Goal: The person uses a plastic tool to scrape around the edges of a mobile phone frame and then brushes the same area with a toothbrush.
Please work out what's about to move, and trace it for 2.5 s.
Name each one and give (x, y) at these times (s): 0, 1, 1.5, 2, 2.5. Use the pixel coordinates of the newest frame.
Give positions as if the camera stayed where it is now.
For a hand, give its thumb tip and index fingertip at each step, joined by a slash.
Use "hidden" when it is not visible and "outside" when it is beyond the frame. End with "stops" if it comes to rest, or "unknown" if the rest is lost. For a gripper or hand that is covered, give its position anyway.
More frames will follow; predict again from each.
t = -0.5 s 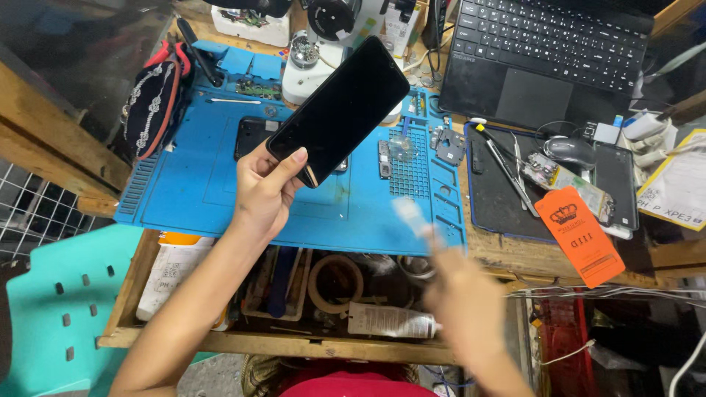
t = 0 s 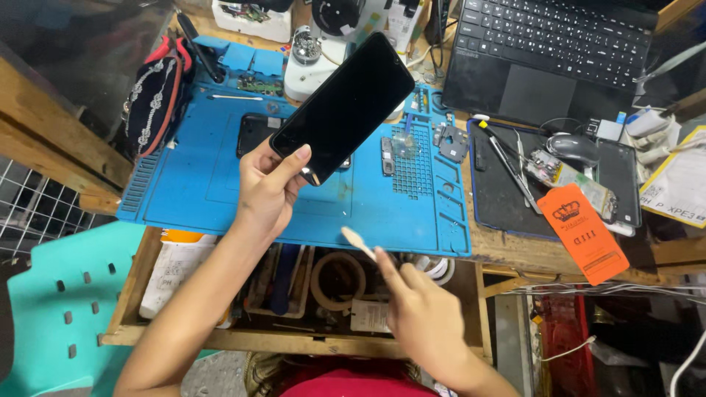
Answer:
black phone screen frame: (344, 107) (346, 107) (351, 111) (354, 116) (358, 121)
white toothbrush: (365, 248) (445, 207) (409, 217) (350, 246) (383, 227)
left hand: (305, 146)/(306, 138) (307, 148)/(308, 138) (309, 153)/(312, 138) (316, 152)/(319, 141) (321, 155)/(325, 144)
right hand: (423, 287)/(403, 241) (447, 240)/(439, 213) (425, 262)/(415, 218) (397, 284)/(376, 247) (415, 267)/(397, 231)

